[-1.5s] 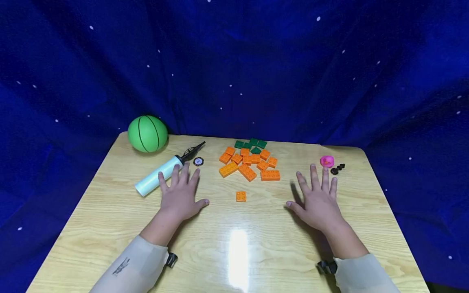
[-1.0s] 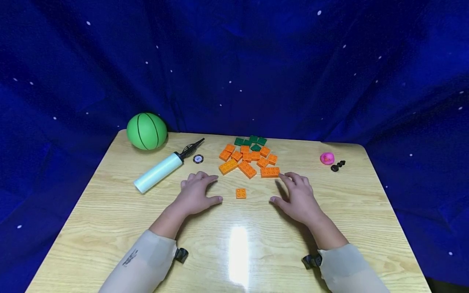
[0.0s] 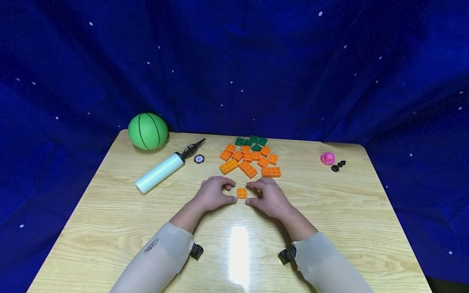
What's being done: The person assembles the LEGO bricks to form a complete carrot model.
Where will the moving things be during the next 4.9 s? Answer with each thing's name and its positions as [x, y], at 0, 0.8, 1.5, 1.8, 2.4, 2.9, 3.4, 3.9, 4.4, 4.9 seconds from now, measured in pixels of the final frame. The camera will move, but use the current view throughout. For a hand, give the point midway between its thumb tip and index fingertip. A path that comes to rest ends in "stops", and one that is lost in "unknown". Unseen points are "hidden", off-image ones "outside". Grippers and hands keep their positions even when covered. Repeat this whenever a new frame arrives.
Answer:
small square orange brick: [242, 193] [246, 195] [253, 199] stops
long orange brick: [271, 172] [271, 172] [271, 172] [271, 172] [271, 172] [271, 172] [271, 172] [271, 172] [272, 176] [270, 181]
left hand: [239, 190] [246, 193] [253, 197] stops
right hand: [249, 190] [250, 193] [258, 196] [261, 194] [270, 180] [272, 173] [272, 171] [272, 171] [273, 174] [271, 179]

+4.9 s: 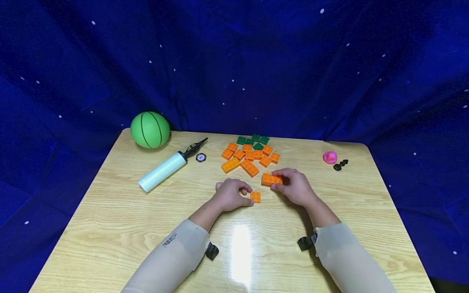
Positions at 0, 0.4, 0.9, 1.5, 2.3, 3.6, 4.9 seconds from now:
long orange brick: [272, 180] [270, 185] [264, 189] [259, 192] [257, 194] [257, 195] [252, 195]
right hand: [273, 178] [271, 182] [266, 187] [260, 191] [261, 192] [261, 194] [259, 183]

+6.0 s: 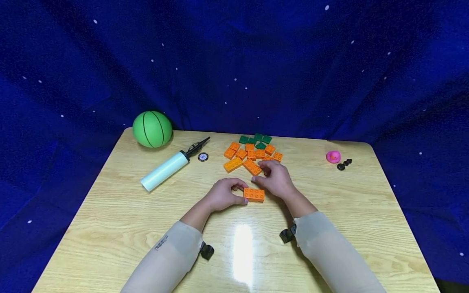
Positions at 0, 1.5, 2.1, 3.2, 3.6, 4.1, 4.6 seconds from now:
long orange brick: [252, 167] [260, 172] [262, 178] [265, 191] stops
right hand: [257, 170] [263, 172] [266, 176] [269, 188] [267, 190] [264, 190] [262, 190]

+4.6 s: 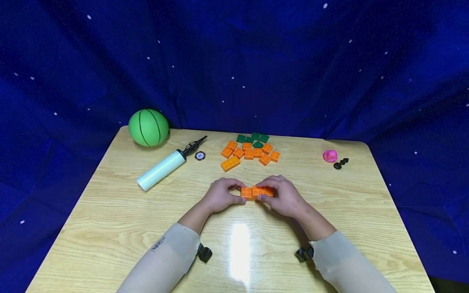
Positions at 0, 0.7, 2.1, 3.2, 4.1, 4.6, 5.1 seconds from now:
long yellow-orange brick: [230, 164] [230, 164] [231, 163] [230, 164] [229, 168] [234, 172] [236, 178]
left hand: [249, 192] [249, 191] [229, 167] [233, 164] [232, 168] [235, 172] [238, 178]

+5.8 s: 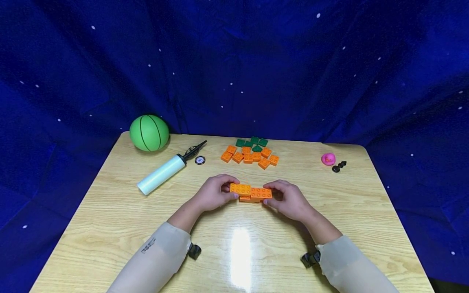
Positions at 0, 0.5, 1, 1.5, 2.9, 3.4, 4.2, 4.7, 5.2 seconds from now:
right hand: [265, 191] [265, 192] [265, 192] [264, 192] [268, 175] [274, 165] [275, 158] [278, 160] [280, 163]

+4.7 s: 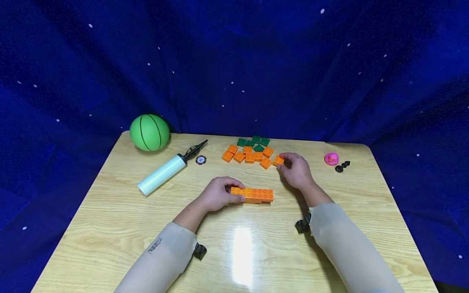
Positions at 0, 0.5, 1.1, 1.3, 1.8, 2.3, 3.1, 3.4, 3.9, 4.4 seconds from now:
small square orange brick: [278, 161] [281, 164] [278, 170] [276, 174] [274, 181] [273, 187] [269, 192] stops
right hand: [280, 160] [282, 163] [279, 169] [278, 172] [276, 179] [274, 185] [270, 190] stops

